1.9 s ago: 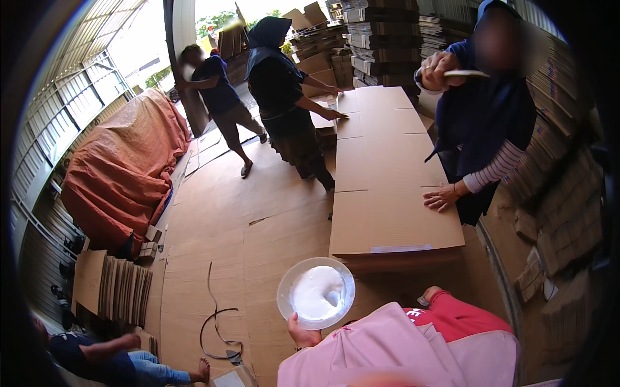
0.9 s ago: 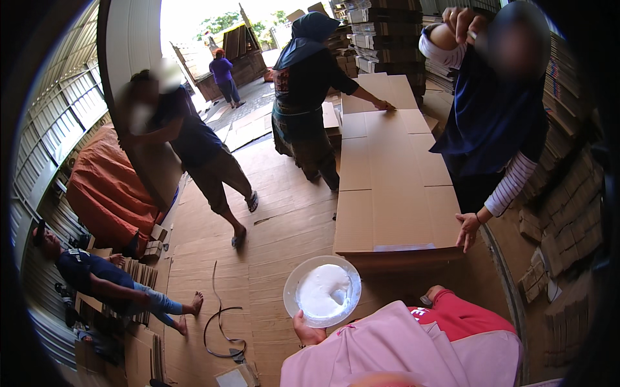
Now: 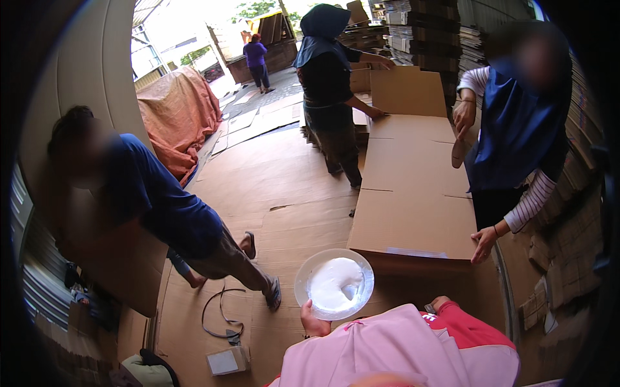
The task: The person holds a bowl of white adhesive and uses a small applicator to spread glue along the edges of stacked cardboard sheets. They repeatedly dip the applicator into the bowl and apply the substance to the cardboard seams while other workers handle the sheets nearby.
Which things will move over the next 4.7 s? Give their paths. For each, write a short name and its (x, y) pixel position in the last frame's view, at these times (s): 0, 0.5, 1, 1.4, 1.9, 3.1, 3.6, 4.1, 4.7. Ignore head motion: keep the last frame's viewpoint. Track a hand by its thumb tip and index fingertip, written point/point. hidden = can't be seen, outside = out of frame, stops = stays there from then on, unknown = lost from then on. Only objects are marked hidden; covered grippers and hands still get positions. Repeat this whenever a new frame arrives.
clear plastic bowl of white glue: (334, 284) (338, 284) (337, 284) (336, 284) (336, 284) (336, 283) (334, 277) (342, 274) (340, 281)
small flat glue applicator: (429, 308) hidden hidden hidden hidden (417, 247) (384, 271) (353, 282) (369, 295)
right hand: (432, 307)/(430, 306) (435, 305)/(432, 304) (434, 302)/(433, 302) (433, 304)/(432, 303) (434, 305)/(433, 304) (420, 250)/(416, 246) (395, 270)/(386, 267) (365, 282)/(357, 284) (375, 295)/(368, 296)

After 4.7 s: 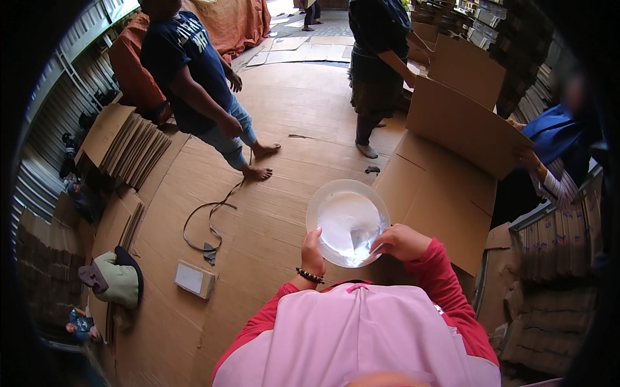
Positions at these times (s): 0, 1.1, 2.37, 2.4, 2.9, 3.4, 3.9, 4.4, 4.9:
clear plastic bowl of white glue: (348, 223) (327, 232) (330, 232) (329, 233) (335, 232) (333, 232) (333, 232) (329, 230) (332, 226)
small flat glue applicator: (376, 249) (409, 229) (417, 225) (422, 227) (457, 253) (416, 246) (442, 245) (429, 238) (461, 245)
left hand: (315, 229)/(322, 226) (297, 241)/(306, 235) (300, 242)/(308, 235) (299, 242)/(308, 236) (303, 238)/(312, 232) stops
right hand: (382, 250)/(375, 249) (412, 239)/(408, 230) (424, 225)/(423, 225) (428, 227)/(427, 228) (458, 257)/(458, 250) (421, 248)/(421, 241) (442, 248)/(441, 242) (432, 243)/(433, 236) (468, 246)/(465, 244)

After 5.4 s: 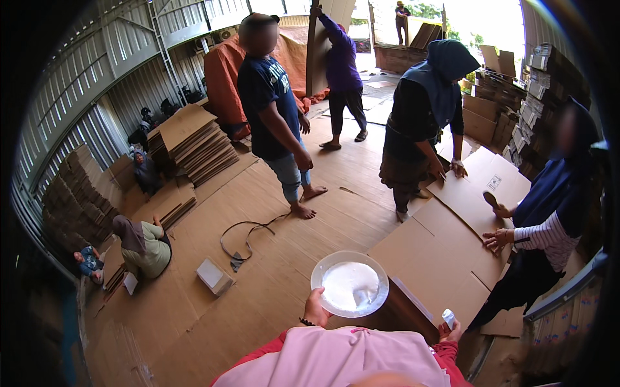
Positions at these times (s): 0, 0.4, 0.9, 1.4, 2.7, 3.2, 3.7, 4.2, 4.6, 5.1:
clear plastic bowl of white glue: (350, 283) (349, 290) (358, 282) (335, 267) (336, 269) (341, 268) (337, 260) (338, 255) (336, 255) (338, 262)
small flat glue applicator: (449, 318) (449, 311) (444, 312) (387, 271) (377, 278) (379, 281) (379, 271) (356, 266) (344, 266) (346, 289)
left hand: (321, 287)/(332, 285) (322, 295)/(331, 291) (328, 282)/(340, 281) (307, 265)/(318, 266) (310, 267)/(323, 269) (317, 266)/(329, 268) (312, 264)/(325, 262) (310, 254)/(325, 252) (310, 256)/(322, 252) (311, 261)/(320, 261)
right hand: (457, 319)/(453, 318) (459, 312)/(455, 311) (444, 318)/(450, 311) (390, 279)/(393, 272) (379, 283)/(379, 277) (380, 286)/(380, 280) (379, 278)/(379, 270) (365, 273)/(358, 264) (354, 275)/(348, 272) (355, 290)/(348, 289)

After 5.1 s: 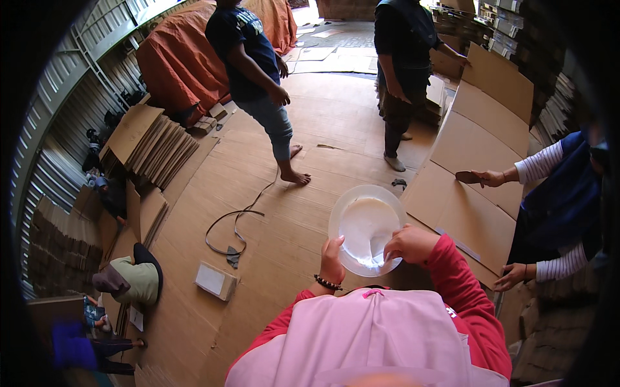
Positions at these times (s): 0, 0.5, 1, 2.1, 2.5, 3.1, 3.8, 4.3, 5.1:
clear plastic bowl of white glue: (368, 230) (346, 237) (351, 236) (357, 232) (353, 234) (344, 239) (348, 240) stops
small flat glue applicator: (387, 258) (437, 245) (431, 242) (440, 279) (445, 263) (436, 240) (478, 270) (421, 257) (458, 270)
left hand: (338, 238)/(346, 234) (318, 246)/(327, 239) (323, 243)/(330, 236) (332, 235)/(341, 231) (327, 238)/(337, 234) (318, 247)/(323, 241) (321, 244)/(329, 240) unknown
right hand: (397, 256)/(389, 257) (440, 248)/(437, 240) (433, 247)/(431, 241) (440, 289)/(439, 282) (448, 270)/(448, 262) (442, 243)/(439, 244) (480, 274)/(479, 268) (429, 260)/(426, 255) (463, 272)/(461, 268)

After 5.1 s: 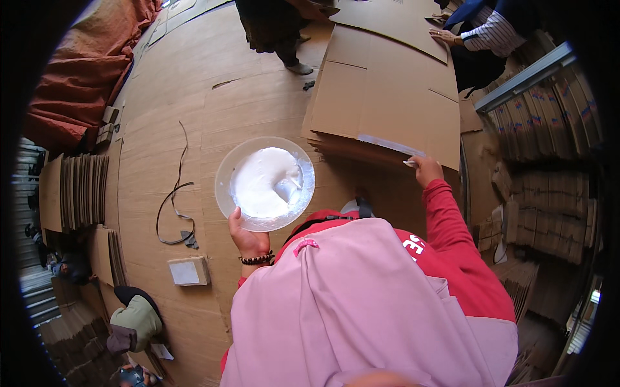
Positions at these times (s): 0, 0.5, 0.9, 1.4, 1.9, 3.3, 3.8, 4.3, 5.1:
clear plastic bowl of white glue: (265, 184) (269, 179) (265, 181) (275, 175) (285, 180) (286, 175) (276, 176) (257, 155) (250, 182)
small flat glue applicator: (410, 163) (378, 160) (363, 165) (337, 147) (352, 166) (330, 153) (317, 152) (282, 180) (390, 141)
left hand: (235, 209)/(245, 194) (236, 203)/(247, 187) (237, 209)/(246, 192) (245, 198)/(257, 184) (254, 197)/(268, 188) (255, 192)/(270, 183) (244, 194)/(257, 184) (230, 179)/(240, 167) (227, 201)/(236, 190)
right hand: (417, 163)/(412, 159) (383, 162)/(376, 156) (368, 167)/(363, 162) (341, 151)/(337, 146) (357, 168)/(352, 162) (337, 152)/(331, 150) (317, 154)/(311, 150) (299, 174)/(284, 181) (390, 142)/(386, 133)

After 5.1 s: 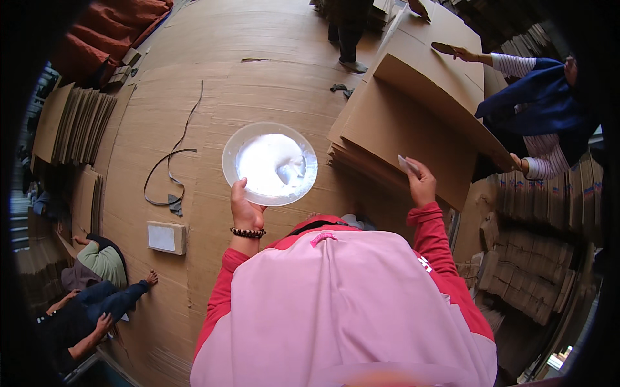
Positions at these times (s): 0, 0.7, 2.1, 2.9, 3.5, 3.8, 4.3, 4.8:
clear plastic bowl of white glue: (269, 164) hidden (274, 174) (279, 173) (284, 170) (293, 172) (292, 172) (288, 169)
small flat glue applicator: (407, 165) (390, 165) (422, 176) (388, 176) (374, 159) (359, 158) stops
right hand: (407, 166)/(406, 157) (396, 174)/(391, 164) (430, 178)/(427, 176) (391, 181)/(391, 173) (376, 165)/(376, 158) (362, 163)/(360, 158) (360, 159)/(357, 154) (359, 159)/(355, 156)

